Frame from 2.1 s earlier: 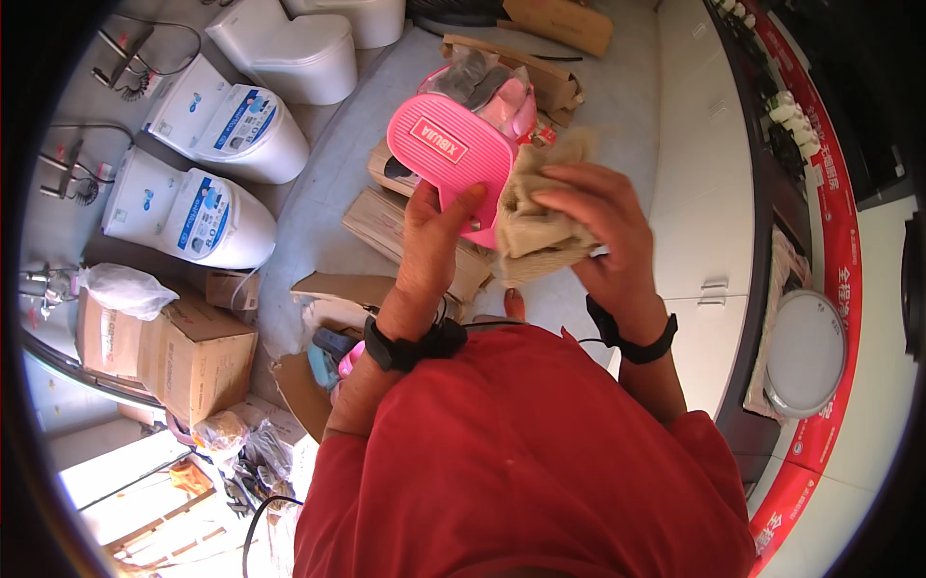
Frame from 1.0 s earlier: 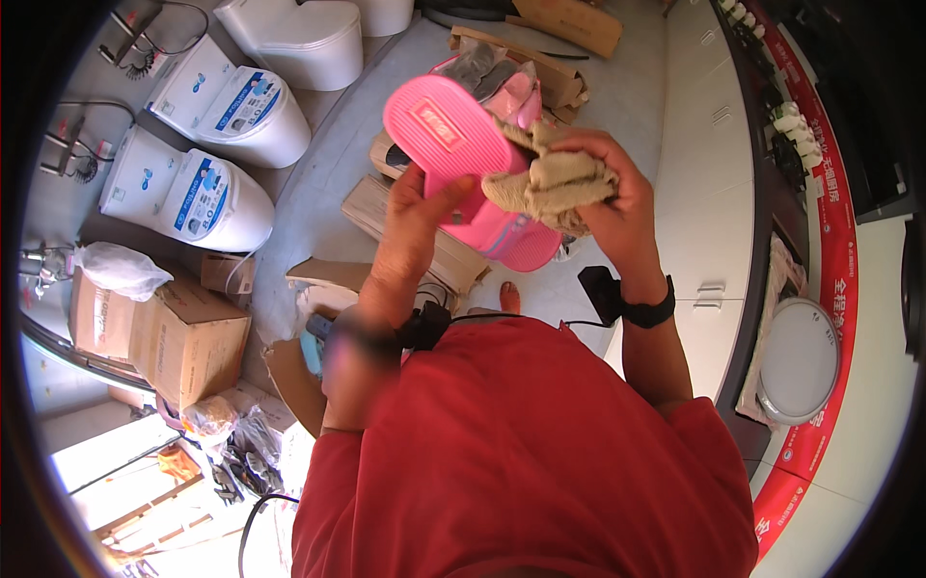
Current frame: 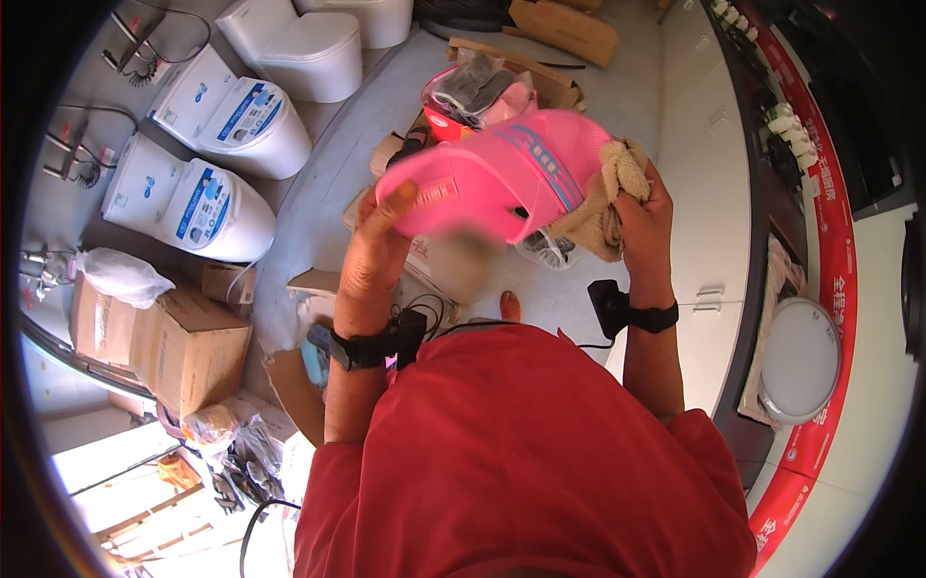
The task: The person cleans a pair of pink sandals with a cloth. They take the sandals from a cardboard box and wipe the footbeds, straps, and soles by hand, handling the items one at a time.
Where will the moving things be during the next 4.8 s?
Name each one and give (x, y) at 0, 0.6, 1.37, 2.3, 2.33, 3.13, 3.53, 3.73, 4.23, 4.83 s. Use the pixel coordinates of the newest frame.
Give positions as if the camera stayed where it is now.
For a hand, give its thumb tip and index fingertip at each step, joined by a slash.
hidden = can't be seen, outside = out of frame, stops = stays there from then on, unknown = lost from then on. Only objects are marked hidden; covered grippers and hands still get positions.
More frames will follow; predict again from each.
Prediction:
pink sandal with blue striped strap: (495, 176) (526, 182) (507, 202) (502, 138) (499, 135) (512, 118) (493, 118) (501, 124) (475, 120) (489, 125)
beige cloth: (605, 199) (526, 166) (554, 166) (544, 197) (537, 200) (517, 189) (486, 201) (488, 200) (476, 219) (486, 204)
left hand: (390, 175)/(422, 154) (466, 216)/(473, 183) (466, 226)/(466, 183) (440, 183)/(450, 157) (436, 181)/(446, 155) (454, 189)/(455, 157) (454, 187)/(448, 151) (465, 198)/(454, 156) (437, 188)/(439, 162) (448, 191)/(446, 160)
right hand: (611, 184)/(619, 142) (506, 217)/(485, 187) (559, 174)/(552, 138) (544, 191)/(529, 169) (535, 198)/(518, 178) (527, 217)/(517, 169) (499, 226)/(487, 163) (504, 216)/(501, 147) (511, 242)/(494, 174) (523, 207)/(510, 145)

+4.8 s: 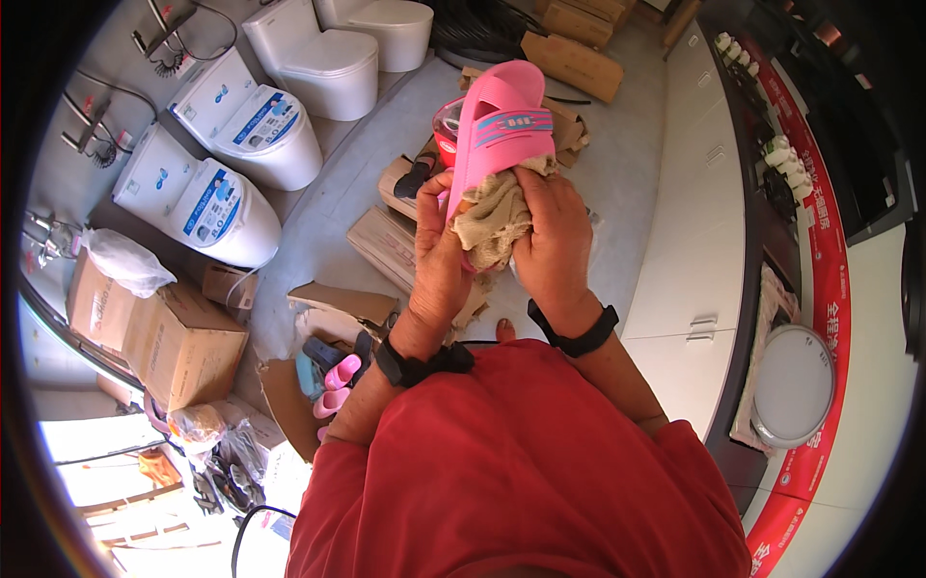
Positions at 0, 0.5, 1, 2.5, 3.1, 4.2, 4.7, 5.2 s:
pink sandal with blue striped strap: (501, 144) (455, 130) (495, 138) (462, 137) (470, 152) (436, 144) (507, 159) (525, 166)
beige cloth: (493, 217) (467, 221) (482, 211) (457, 245) (452, 295) (493, 286) (512, 290) (486, 295)
left hand: (460, 201)/(459, 175) (426, 190)/(422, 169) (441, 198)/(444, 172) (420, 186)/(429, 171) (462, 207)/(453, 178) (419, 183)/(450, 172) (475, 198)/(494, 187) (485, 202)/(489, 174)
right hand: (527, 222)/(518, 164) (500, 270)/(508, 198) (516, 240)/(507, 197) (492, 284)/(473, 266) (487, 317)/(472, 281) (504, 273)/(498, 254) (511, 236)/(530, 206) (524, 223)/(523, 199)

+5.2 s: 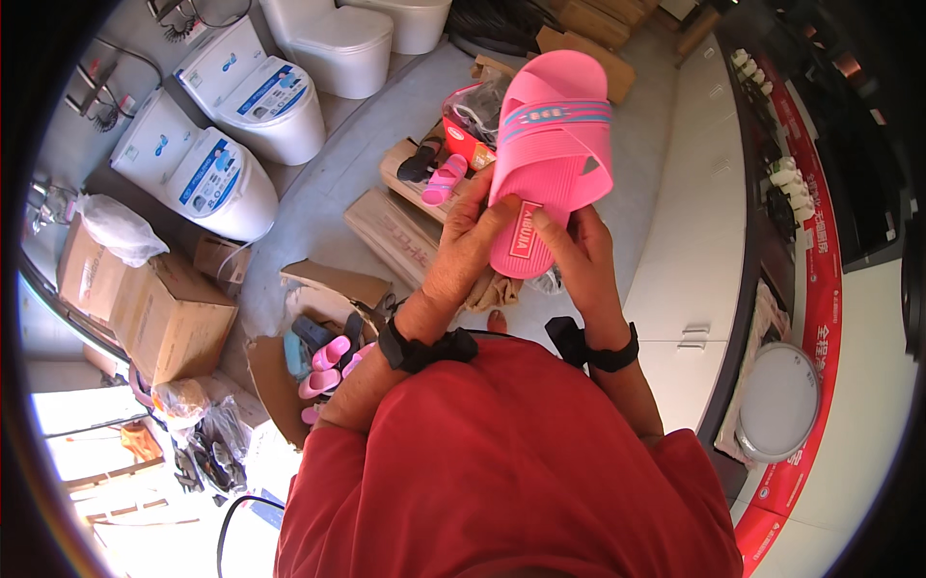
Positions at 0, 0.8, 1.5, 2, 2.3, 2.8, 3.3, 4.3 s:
pink sandal with blue striped strap: (547, 159) (564, 179) (586, 156) (567, 258) (573, 215) (554, 171) (535, 232) (554, 159)
beige cloth: (495, 286) (504, 174) (486, 229) (466, 242) (482, 190) (500, 191) (506, 166) (506, 206)
left hand: (503, 192)/(508, 164) (509, 182)/(501, 146) (504, 203)/(500, 164) (496, 230)/(511, 202) (485, 179)/(489, 149) (500, 183)/(496, 146) (501, 172)/(512, 156) (504, 183)/(505, 150)
right hand: (541, 216)/(541, 192) (579, 215)/(557, 198) (576, 213)/(576, 175) (624, 238)/(613, 203) (629, 217)/(621, 198) (613, 199)/(606, 178) (556, 243)/(570, 204) (609, 198)/(608, 173)

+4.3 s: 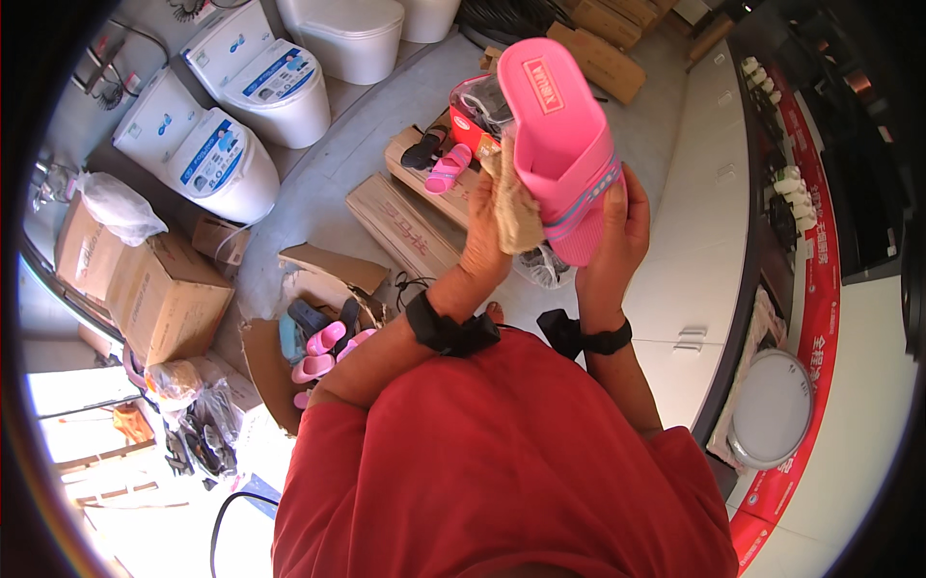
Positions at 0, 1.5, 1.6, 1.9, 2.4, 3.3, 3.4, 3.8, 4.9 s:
pink sandal with blue striped strap: (561, 150) (591, 170) (590, 170) (552, 168) (520, 156) (545, 129) (545, 129) (509, 146) (459, 138)
beige cloth: (511, 195) (505, 210) (505, 207) (456, 188) (451, 164) (524, 217) (524, 220) (503, 238) (568, 219)
left hand: (510, 171)/(512, 139) (516, 189)/(508, 159) (518, 188)/(510, 160) (466, 160)/(467, 140) (440, 141)/(464, 144) (540, 204)/(524, 162) (524, 193)/(516, 157) (509, 169)/(504, 151) (452, 158)/(448, 132)
right hand: (615, 191)/(615, 167) (621, 179)/(595, 158) (619, 179)/(593, 158) (659, 195)/(638, 165) (582, 210)/(568, 193) (565, 204)/(545, 186) (563, 208)/(550, 186) (523, 237)/(520, 209) (581, 256)/(585, 212)

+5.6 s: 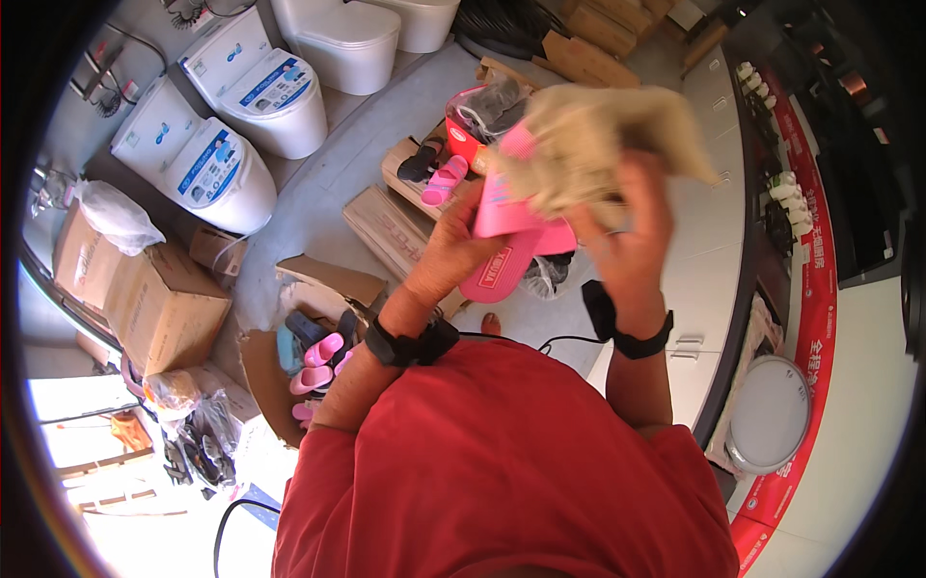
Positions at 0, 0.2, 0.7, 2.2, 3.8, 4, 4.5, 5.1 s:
pink sandal with blue striped strap: (514, 214) (537, 213) (542, 222) (526, 211) (508, 155) (495, 151) (528, 174) (563, 172)
beige cloth: (600, 147) (654, 139) (651, 146) (636, 153) (511, 220) (494, 218) (507, 247) (534, 227)
left hand: (511, 239)/(510, 185) (514, 248)/(517, 192) (519, 255)/(526, 202) (505, 237)/(513, 188) (526, 227)/(500, 158) (506, 212)/(487, 166) (514, 225)/(497, 162) (538, 253)/(523, 188)
right hand: (590, 192)/(612, 150) (664, 158)/(683, 139) (667, 167)/(686, 145) (647, 162)/(632, 138) (533, 212)/(554, 192) (524, 243)/(523, 195) (537, 226)/(534, 199) (541, 212)/(549, 193)

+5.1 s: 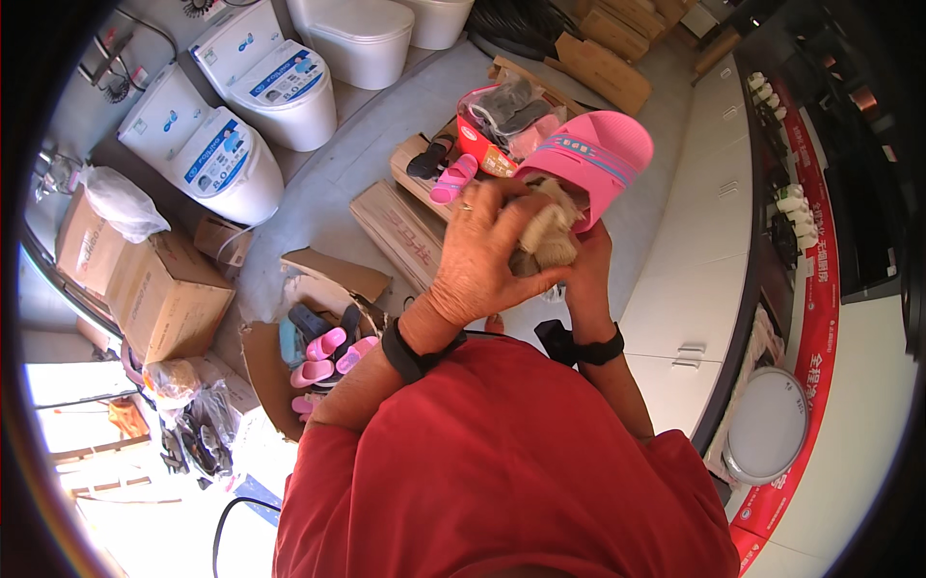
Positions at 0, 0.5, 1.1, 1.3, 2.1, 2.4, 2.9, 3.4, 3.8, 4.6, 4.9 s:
pink sandal with blue striped strap: (576, 176) (578, 199) (637, 172) (632, 172) (609, 182) (619, 183) (572, 204) (569, 203) (624, 176) (466, 118) (430, 119)
beige cloth: (547, 231) (448, 139) (515, 231) (527, 176) (510, 234) (494, 208) (447, 190) (522, 210) (505, 252) (491, 254) (549, 230)
left hand: (549, 258)/(537, 192) (449, 158)/(439, 121) (502, 247)/(531, 211) (526, 231)/(561, 198) (496, 241)/(523, 206) (488, 215)/(498, 175) (447, 162)/(449, 140) (511, 227)/(530, 192) (486, 258)/(513, 226) (483, 175)/(494, 164) (460, 168)/(471, 155)
right hand: (553, 215)/(561, 197) (581, 224)/(573, 214) (632, 188)/(625, 175) (608, 191)/(604, 180) (609, 196)/(596, 185) (620, 195)/(607, 181) (568, 230)/(560, 217) (563, 232)/(559, 215) (626, 188)/(614, 175) (486, 261)/(489, 215) (565, 223)/(567, 187)

